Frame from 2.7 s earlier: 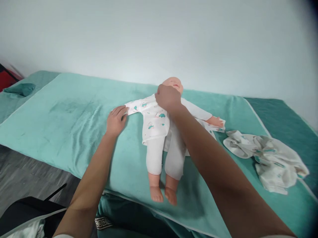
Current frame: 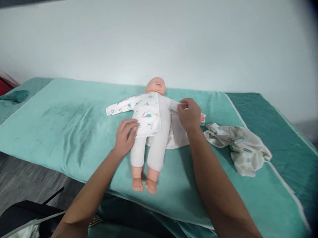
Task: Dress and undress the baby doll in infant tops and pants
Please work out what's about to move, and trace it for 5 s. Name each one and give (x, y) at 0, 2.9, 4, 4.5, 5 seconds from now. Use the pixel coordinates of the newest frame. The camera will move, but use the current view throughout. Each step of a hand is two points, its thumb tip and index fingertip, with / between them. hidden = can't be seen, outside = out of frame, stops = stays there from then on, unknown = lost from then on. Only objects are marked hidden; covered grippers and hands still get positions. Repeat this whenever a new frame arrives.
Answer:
white printed infant top: (149, 114) (163, 115) (155, 115) (153, 117) (150, 116)
left hand: (135, 128)/(139, 126) (157, 90)/(159, 92) (152, 104)/(153, 98) (132, 109)/(133, 107) (116, 115)/(113, 110)
right hand: (181, 106)/(180, 103) (166, 126)/(165, 108) (161, 156)/(157, 150) unknown

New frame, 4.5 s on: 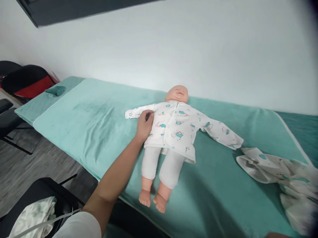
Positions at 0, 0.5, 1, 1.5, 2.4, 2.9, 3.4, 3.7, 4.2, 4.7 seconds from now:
baby doll: (168, 138) (168, 138) (168, 138) (168, 138) (168, 138) (168, 138) (168, 138) (168, 138) (168, 138) (174, 130)
white printed infant top: (174, 127) (170, 125) (173, 125) (174, 126) (173, 125) (172, 124) (173, 123) (173, 125) (175, 125) (179, 118)
left hand: (152, 114)/(153, 113) (135, 117)/(132, 112) (137, 116)/(134, 107) (137, 116)/(136, 108) (150, 114)/(152, 114) (152, 112)/(154, 114) (157, 114)/(157, 111) (155, 114)/(154, 120) (158, 118)/(161, 116) (160, 116)/(160, 109)

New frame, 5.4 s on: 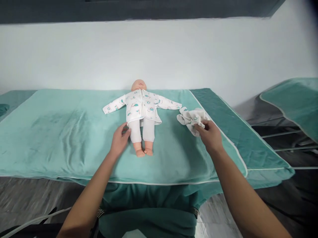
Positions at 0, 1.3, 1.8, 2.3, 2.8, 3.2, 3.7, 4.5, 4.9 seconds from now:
white printed infant pants: hidden (126, 111) (132, 113) (133, 129) (133, 139) (138, 128) (140, 123) (148, 157) (149, 150)
left hand: (131, 128)/(129, 122) (104, 104)/(119, 97) (110, 134)/(120, 117) (135, 126)/(134, 117) (136, 115)/(138, 111) (139, 122)/(141, 115) (141, 127)/(143, 118) (146, 146)/(147, 146) (158, 146)/(161, 141)

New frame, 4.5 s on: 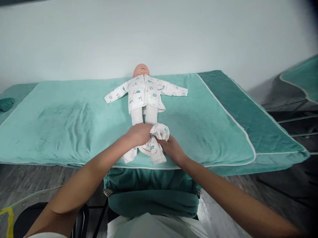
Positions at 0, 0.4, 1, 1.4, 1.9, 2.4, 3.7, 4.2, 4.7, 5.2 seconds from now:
baby doll: (144, 102) (145, 103) (146, 96) (145, 93) (147, 95) (144, 93) stops
white printed infant pants: (152, 144) (152, 136) (152, 118) (159, 117) (150, 116) (143, 120) (139, 123) (145, 119) stops
left hand: (149, 133)/(150, 134) (162, 131)/(165, 127) (150, 106)/(153, 107) (155, 101)/(157, 101) (150, 106)/(149, 104) (141, 106)/(140, 106) (134, 104)/(134, 107) (141, 119)/(140, 114) (134, 105)/(135, 105) (139, 110)/(139, 110)
right hand: (154, 138)/(153, 136) (163, 127)/(162, 123) (159, 114)/(157, 109) (163, 113)/(163, 107) (161, 108)/(163, 104) (140, 113)/(141, 111) (138, 124)/(133, 108) (142, 105)/(143, 102) (139, 109)/(138, 105) (142, 106)/(138, 106)

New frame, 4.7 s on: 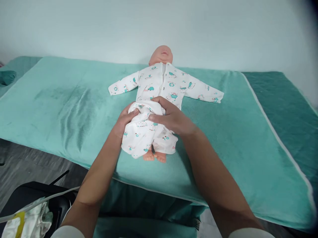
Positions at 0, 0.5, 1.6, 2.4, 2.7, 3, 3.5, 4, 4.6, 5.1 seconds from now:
baby doll: (158, 95) (158, 95) (164, 108) (162, 106) (161, 106) (161, 104) (162, 101) (160, 93) stops
white printed infant top: (161, 83) (161, 83) (161, 83) (161, 83) (161, 83) (161, 83) (161, 83) (161, 83) (166, 78) (188, 81)
white printed infant pants: (148, 129) (151, 128) (158, 162) (148, 144) (147, 138) (146, 130) (149, 129) (156, 129) stops
left hand: (140, 108)/(142, 106) (145, 118)/(147, 113) (150, 167)/(151, 157) (135, 136)/(133, 140) (131, 128)/(131, 130) (133, 115)/(131, 120) (138, 112)/(134, 108) (140, 97)/(140, 91) (158, 108)/(156, 85) (129, 87)/(128, 91)
right hand: (146, 117)/(146, 107) (151, 113)/(146, 108) (157, 139)/(160, 141) (153, 128)/(150, 129) (152, 125)/(149, 124) (151, 121)/(149, 120) (155, 118)/(153, 115) (182, 94)/(186, 104) (168, 101)/(175, 88) (203, 88)/(199, 96)

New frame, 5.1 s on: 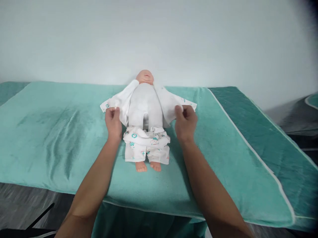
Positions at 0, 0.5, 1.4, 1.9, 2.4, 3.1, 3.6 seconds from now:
white printed infant pants: (147, 144) (146, 145) (148, 148) (149, 147) (148, 137) (147, 131) (147, 130)
left hand: (117, 109)/(117, 112) (134, 126)/(132, 127) (135, 149)/(131, 145) (136, 144)/(134, 143) (134, 120)/(131, 123) (133, 104)/(127, 113) (132, 106)/(134, 108)
right hand: (180, 107)/(178, 113) (157, 137)/(162, 138) (159, 135)/(164, 137) (162, 133)/(163, 133) (161, 121)/(162, 122) (159, 108)/(163, 114) (156, 113)/(162, 113)

